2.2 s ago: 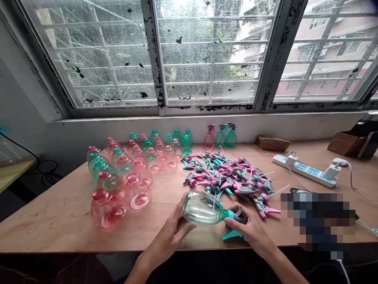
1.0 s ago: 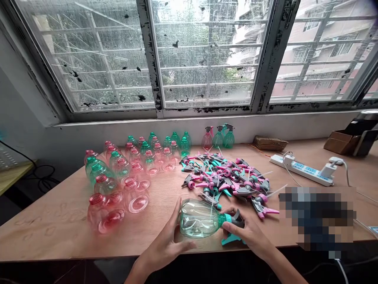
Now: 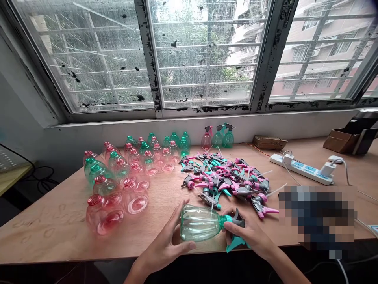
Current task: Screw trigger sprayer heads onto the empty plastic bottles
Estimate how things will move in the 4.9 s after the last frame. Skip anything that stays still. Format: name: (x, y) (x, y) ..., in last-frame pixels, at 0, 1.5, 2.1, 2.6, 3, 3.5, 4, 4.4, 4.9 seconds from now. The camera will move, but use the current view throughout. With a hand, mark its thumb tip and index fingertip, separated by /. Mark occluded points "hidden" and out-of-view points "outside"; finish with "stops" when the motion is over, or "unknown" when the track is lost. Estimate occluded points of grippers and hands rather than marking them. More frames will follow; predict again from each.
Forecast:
left hand: (194, 244)/(184, 198) (192, 237)/(184, 197) (193, 244)/(188, 198) (189, 234)/(189, 200) (191, 240)/(183, 197) (191, 238)/(187, 199) (189, 239)/(184, 198) stops

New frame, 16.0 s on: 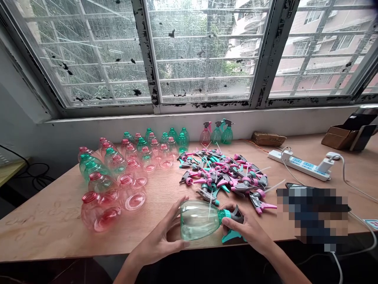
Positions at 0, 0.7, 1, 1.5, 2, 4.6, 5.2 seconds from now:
green plastic bottle: (200, 220) (199, 220) (200, 219) (201, 219) (203, 219) (231, 140) (234, 140)
teal and grey trigger sprayer head: (234, 220) (234, 220) (234, 221) (234, 222) (244, 228) (236, 129) (237, 127)
pink plastic bottle: (132, 193) (132, 193) (132, 193) (132, 193) (132, 193) (132, 193) (165, 201)
left hand: (187, 242)/(186, 199) (187, 241)/(184, 198) (186, 241)/(184, 198) (187, 238)/(187, 201) (189, 248)/(180, 197) (150, 204)/(147, 183) (172, 201)/(160, 180)
right hand: (222, 218)/(221, 213) (222, 219)/(220, 214) (222, 218)/(221, 215) (223, 220)/(222, 219) (229, 231)/(228, 223) (230, 128)/(242, 119) (225, 165)/(216, 156)

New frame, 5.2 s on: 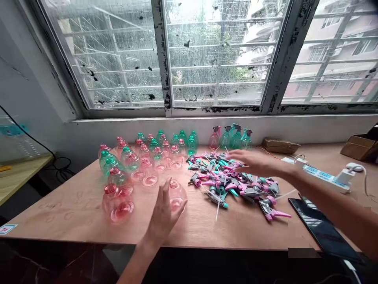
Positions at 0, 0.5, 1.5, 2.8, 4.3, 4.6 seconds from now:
pink plastic bottle: (176, 198) (180, 196) (185, 194) (204, 210) stops
pink and grey trigger sprayer head: hidden hidden (261, 235) (239, 225) stops
left hand: (182, 198)/(173, 178) (187, 204)/(177, 186) (184, 202)/(177, 183) (202, 226)/(193, 190) stops

